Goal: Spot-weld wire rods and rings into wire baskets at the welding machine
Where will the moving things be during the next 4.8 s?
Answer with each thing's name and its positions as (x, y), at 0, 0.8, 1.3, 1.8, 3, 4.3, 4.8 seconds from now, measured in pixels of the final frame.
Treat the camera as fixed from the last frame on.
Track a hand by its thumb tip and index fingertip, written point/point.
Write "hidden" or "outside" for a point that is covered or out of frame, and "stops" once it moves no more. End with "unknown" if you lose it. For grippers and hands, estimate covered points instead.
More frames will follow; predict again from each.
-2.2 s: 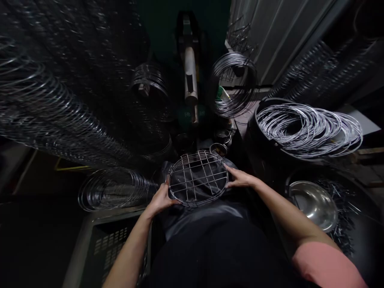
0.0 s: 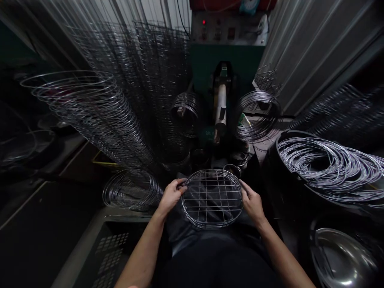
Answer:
round wire grid: (211, 197) (237, 206) (267, 208) stops
stainless steel bowl: (343, 258) (343, 258) (342, 271) (378, 285) (295, 219) (288, 220) (292, 241)
right hand: (242, 188)/(238, 180) (249, 197)/(248, 188) outside outside (347, 236)/(360, 233) (317, 237)/(318, 224) (314, 237)/(316, 223)

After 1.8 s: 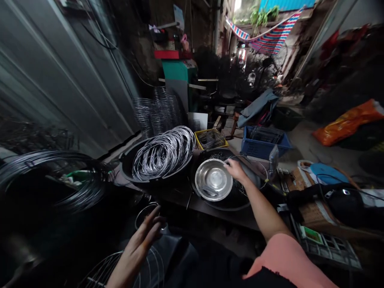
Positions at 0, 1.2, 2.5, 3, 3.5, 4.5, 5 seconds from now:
stainless steel bowl: (214, 180) (171, 207) (173, 211) (188, 215) (181, 211) (165, 212) (164, 217)
left hand: (156, 224)/(155, 210) (164, 221)/(162, 214) (163, 219)/(161, 214) (178, 222)/(176, 216) (175, 222)/(172, 216) (161, 227)/(158, 221) (162, 230)/(159, 222)
right hand: (224, 166)/(222, 165) (203, 167)/(204, 160) (203, 182)/(199, 174) (202, 183)/(198, 174) (210, 195)/(206, 196) (212, 203)/(208, 184) (208, 199)/(207, 183)

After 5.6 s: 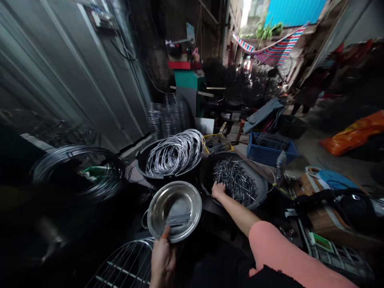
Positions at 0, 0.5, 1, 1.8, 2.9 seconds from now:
stainless steel bowl: (175, 211) (174, 212) (187, 203) (203, 188) (209, 190)
handful of short wire rods: (218, 188) (220, 192) (224, 186) (232, 159) hidden
left hand: (170, 226)/(169, 219) (168, 225)/(165, 217) (181, 213)/(178, 206) (196, 194)/(193, 190) (203, 198)/(197, 191)
right hand: (213, 197)/(216, 182) (220, 197)/(217, 190) (224, 188)/(221, 181) (226, 158)/(228, 156) unknown

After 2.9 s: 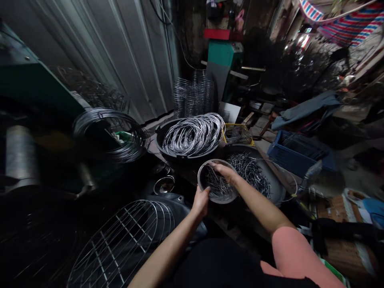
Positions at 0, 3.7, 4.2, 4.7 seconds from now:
stainless steel bowl: (218, 182) (181, 179) (199, 184) (218, 176)
handful of short wire rods: hidden (181, 184) (198, 186) (219, 180)
handful of short wire rods: hidden (228, 185) (238, 181) (239, 161)
left hand: (210, 187)/(206, 179) (169, 187)/(172, 182) (191, 189)/(189, 184) (210, 179)/(204, 174)

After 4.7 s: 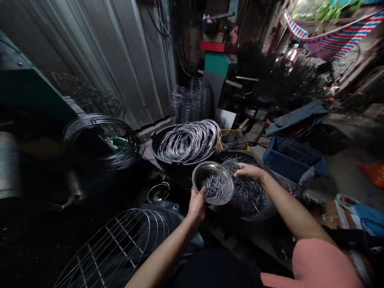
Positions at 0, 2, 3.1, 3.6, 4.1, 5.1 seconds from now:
stainless steel bowl: (213, 183) (189, 185) (185, 202) (186, 203) (184, 207) (191, 200)
left hand: (205, 187)/(199, 181) (180, 195)/(179, 192) (175, 207)/(179, 203) (176, 210)/(180, 204) (172, 211)/(177, 206) (181, 206)/(182, 202)
right hand: (233, 175)/(232, 173) (198, 202)/(199, 200) unknown

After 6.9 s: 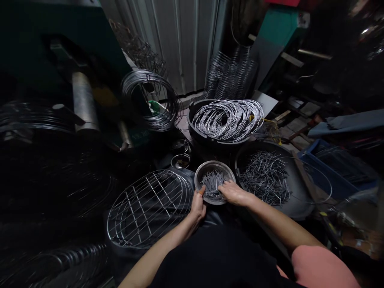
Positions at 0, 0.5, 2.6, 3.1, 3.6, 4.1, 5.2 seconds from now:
stainless steel bowl: (215, 182) (214, 181) hidden hidden (212, 178) (212, 179) (225, 177)
handful of short wire rods: hidden hidden hidden hidden hidden (254, 187) (268, 181)
right hand: (222, 192)/(220, 193) (209, 183)/(222, 169) unknown

